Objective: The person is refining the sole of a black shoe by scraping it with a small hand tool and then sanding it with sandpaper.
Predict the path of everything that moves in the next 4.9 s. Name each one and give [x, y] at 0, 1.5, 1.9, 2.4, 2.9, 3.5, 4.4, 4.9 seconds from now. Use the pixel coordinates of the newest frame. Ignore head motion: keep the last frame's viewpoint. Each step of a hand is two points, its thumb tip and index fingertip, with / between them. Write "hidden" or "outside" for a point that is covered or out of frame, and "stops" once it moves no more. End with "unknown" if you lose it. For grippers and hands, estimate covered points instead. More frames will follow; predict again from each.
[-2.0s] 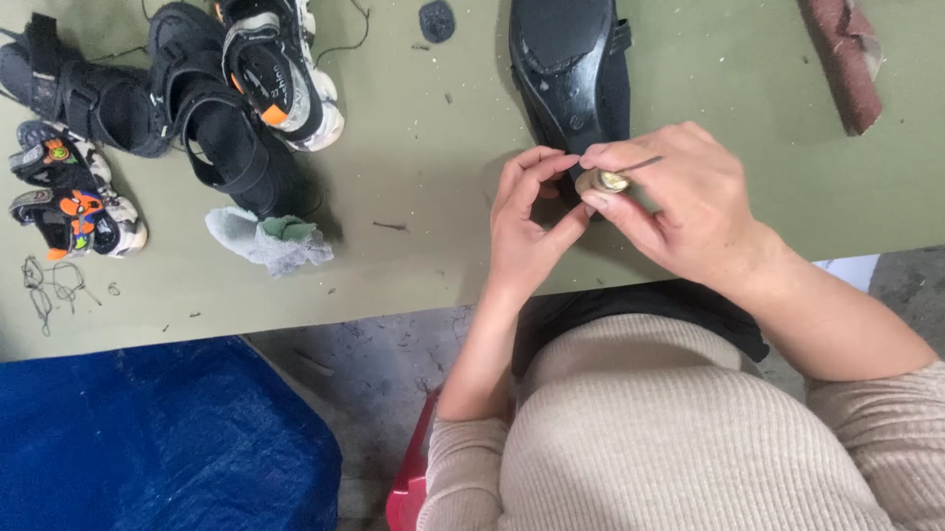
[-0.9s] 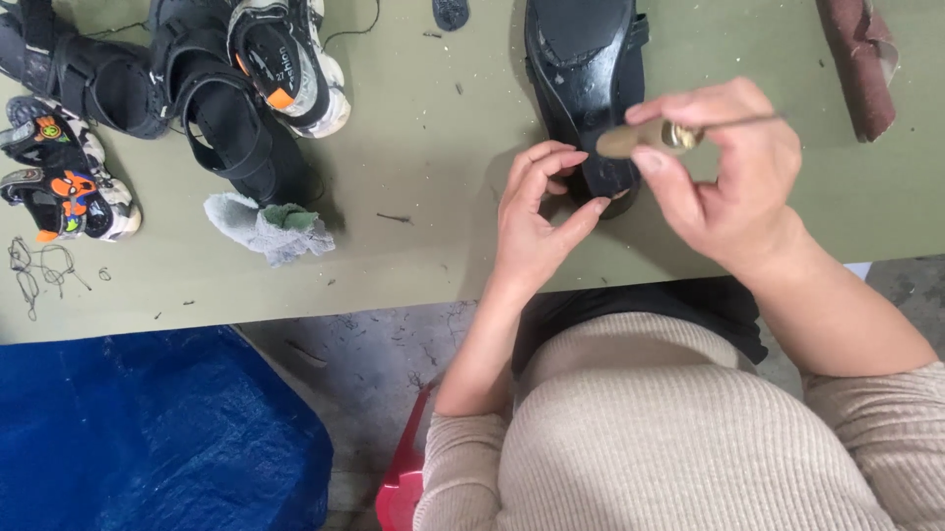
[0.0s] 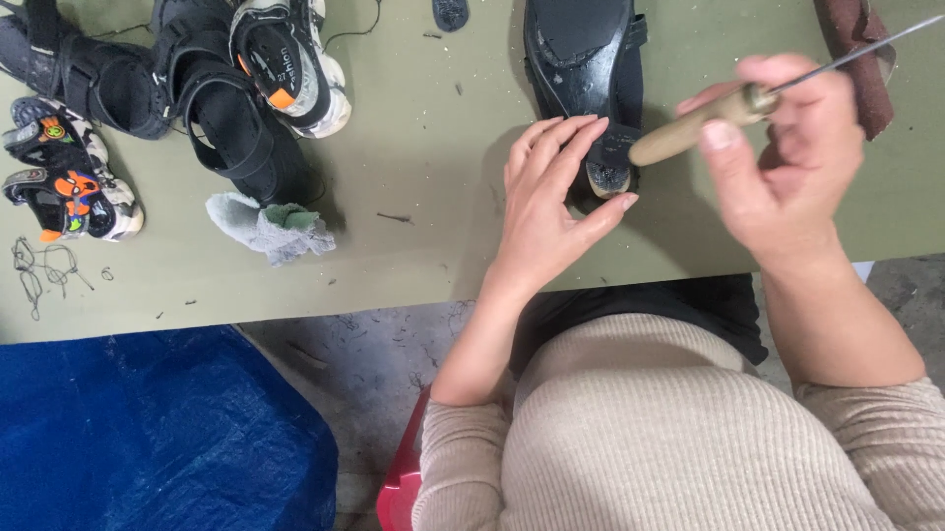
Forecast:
wooden-handled awl: [750, 103] [641, 157] [625, 166] [640, 156] [681, 151] [670, 131] [672, 147] [678, 137]
left hand: [631, 194]/[607, 126] [621, 192]/[585, 132] [619, 193]/[573, 130] [616, 196]/[572, 125] [620, 193]/[596, 153] stops
right hand: [710, 121]/[750, 74] [630, 166]/[631, 136] [614, 173]/[630, 163] [622, 161]/[630, 148] [656, 167]/[675, 125] [641, 138]/[649, 111] [648, 161]/[662, 119] [645, 150]/[665, 100]

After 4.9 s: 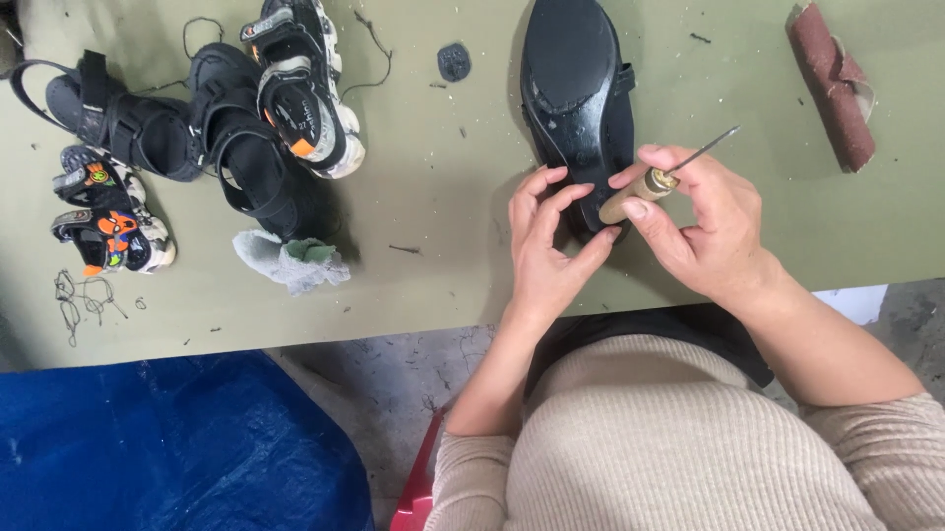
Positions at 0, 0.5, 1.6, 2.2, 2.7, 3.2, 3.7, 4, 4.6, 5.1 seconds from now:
wooden-handled awl: [656, 183] [667, 174] [674, 166] [673, 167] [670, 168] [666, 167] [673, 169] [668, 172] [675, 172] [645, 189]
left hand: [616, 232]/[589, 192] [624, 228]/[597, 188] [629, 231]/[593, 186] [640, 231]/[600, 184] [642, 233]/[600, 184] [641, 235]/[602, 184] [640, 230]/[601, 186] stops
right hand: [627, 194]/[642, 151] [638, 192]/[656, 141] [648, 187]/[663, 143] [646, 191]/[678, 130] [641, 192]/[673, 133] [639, 190]/[667, 132] [645, 192]/[671, 136] [641, 191]/[663, 141] [647, 192]/[668, 142] [621, 200]/[638, 166]

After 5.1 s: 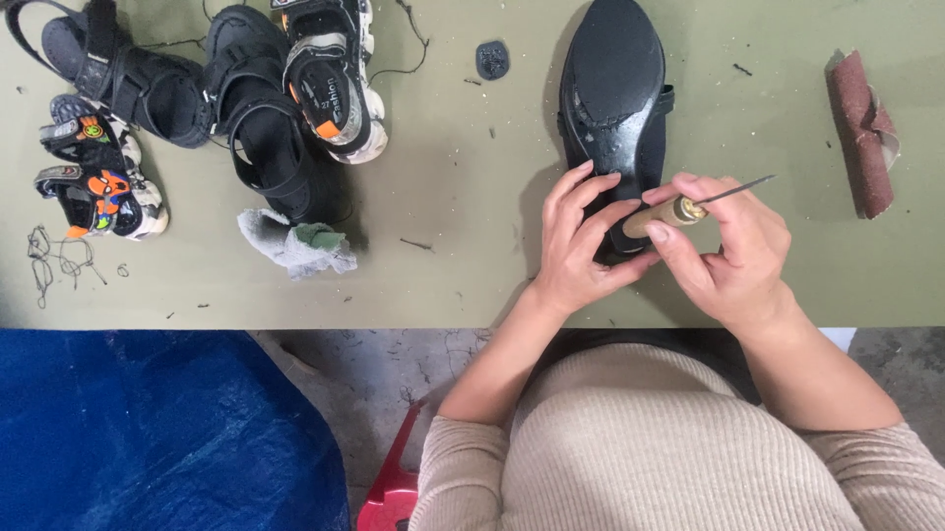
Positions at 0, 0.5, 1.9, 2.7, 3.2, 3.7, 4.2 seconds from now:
wooden-handled awl: [681, 211] [692, 227] [666, 224] [664, 214] [644, 232] [654, 230] [661, 227]
left hand: [661, 244]/[633, 203] [661, 254]/[631, 200] [654, 247]/[625, 204] [654, 249]/[618, 204] [641, 242]/[621, 200] [648, 243]/[624, 203] [650, 241]/[624, 203]
right hand: [653, 219]/[677, 188] [659, 239]/[688, 201] [641, 222]/[652, 207] [638, 216]/[662, 202] [630, 237]/[639, 215] [640, 237]/[655, 229] [645, 231]/[658, 211]

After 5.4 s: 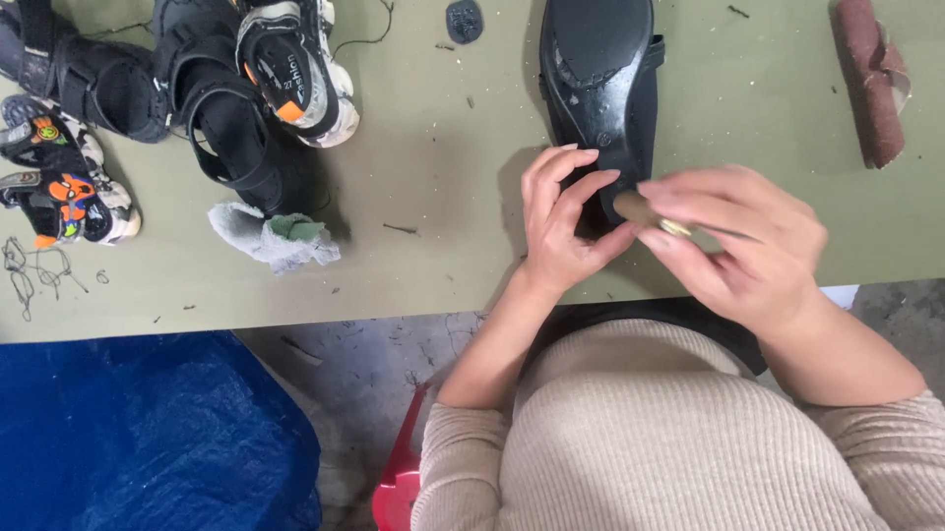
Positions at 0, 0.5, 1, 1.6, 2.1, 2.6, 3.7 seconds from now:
wooden-handled awl: [664, 223] [647, 212] [708, 148] [728, 117] [723, 104] [717, 97] [718, 75]
left hand: [635, 218]/[612, 173] [632, 212]/[609, 177] [636, 236]/[605, 170] [617, 62]/[588, 9] [598, 70]/[592, 16] [604, 69]/[594, 12] [468, 45]/[443, 0]
right hand: [644, 228]/[659, 204] [629, 220]/[640, 197] [672, 166]/[695, 104] [710, 135]/[755, 59] [723, 117]/[743, 56] [719, 123]/[733, 65] [721, 106]/[733, 58]

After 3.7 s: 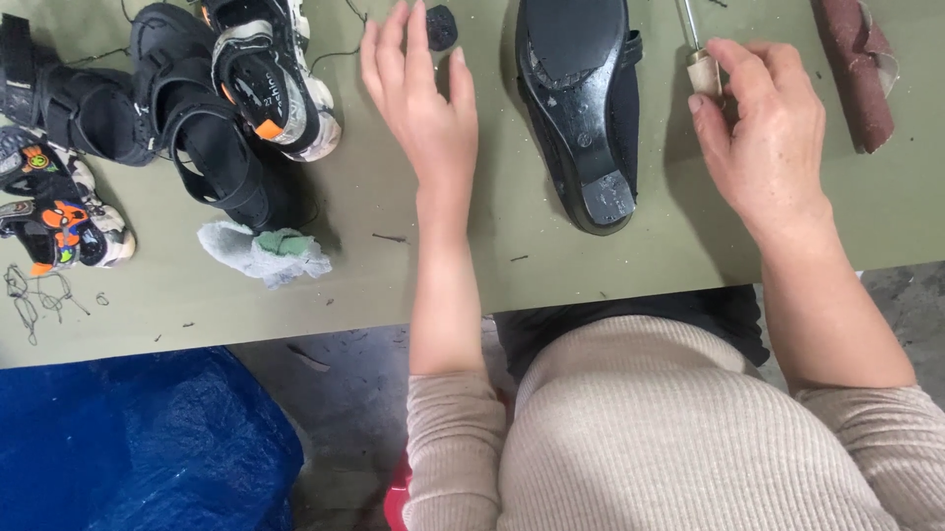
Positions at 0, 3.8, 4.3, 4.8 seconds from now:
wooden-handled awl: [701, 66] [730, 66] stops
small black heel cap: [439, 27] [483, 70] stops
left hand: [447, 50]/[417, 7] [490, 71]/[477, 44] [484, 82]/[488, 47] [488, 76]/[486, 46]

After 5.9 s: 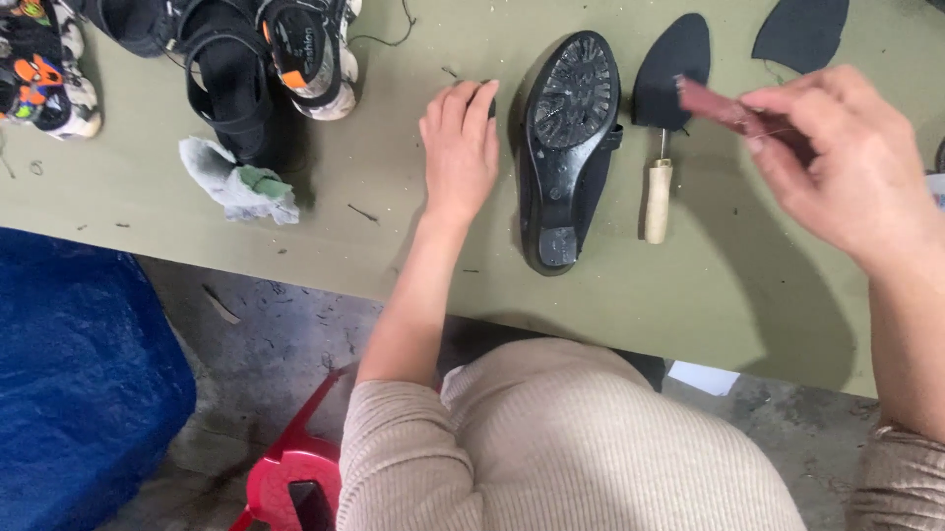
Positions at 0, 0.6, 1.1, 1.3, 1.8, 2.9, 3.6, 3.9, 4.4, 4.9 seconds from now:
small black heel cap: [489, 108] [489, 117] [488, 121] [490, 121] [498, 125] [500, 127] [500, 128] [502, 127] [502, 121] [500, 120]
rolled reddish sandpaper: [746, 118] [565, 142] [592, 61] [561, 159] [551, 142] [620, 100] [552, 127] [581, 71] [596, 120] [551, 189]
left hand: [485, 121]/[491, 86] [488, 126]/[491, 93] [488, 127]/[492, 96] [491, 128]/[495, 97] [503, 133]/[499, 100] [503, 137]/[502, 104] [501, 139]/[504, 106] [497, 138]/[505, 104] [490, 134]/[501, 95] [489, 133]/[493, 92]
right hand: [761, 140]/[753, 96] [588, 150]/[576, 131] [637, 74]/[615, 66] [595, 176]/[570, 151] [596, 159]/[561, 138] [669, 131]/[645, 101] [582, 150]/[569, 126] [623, 95]/[598, 68] [621, 141]/[621, 123] [586, 207]/[572, 189]

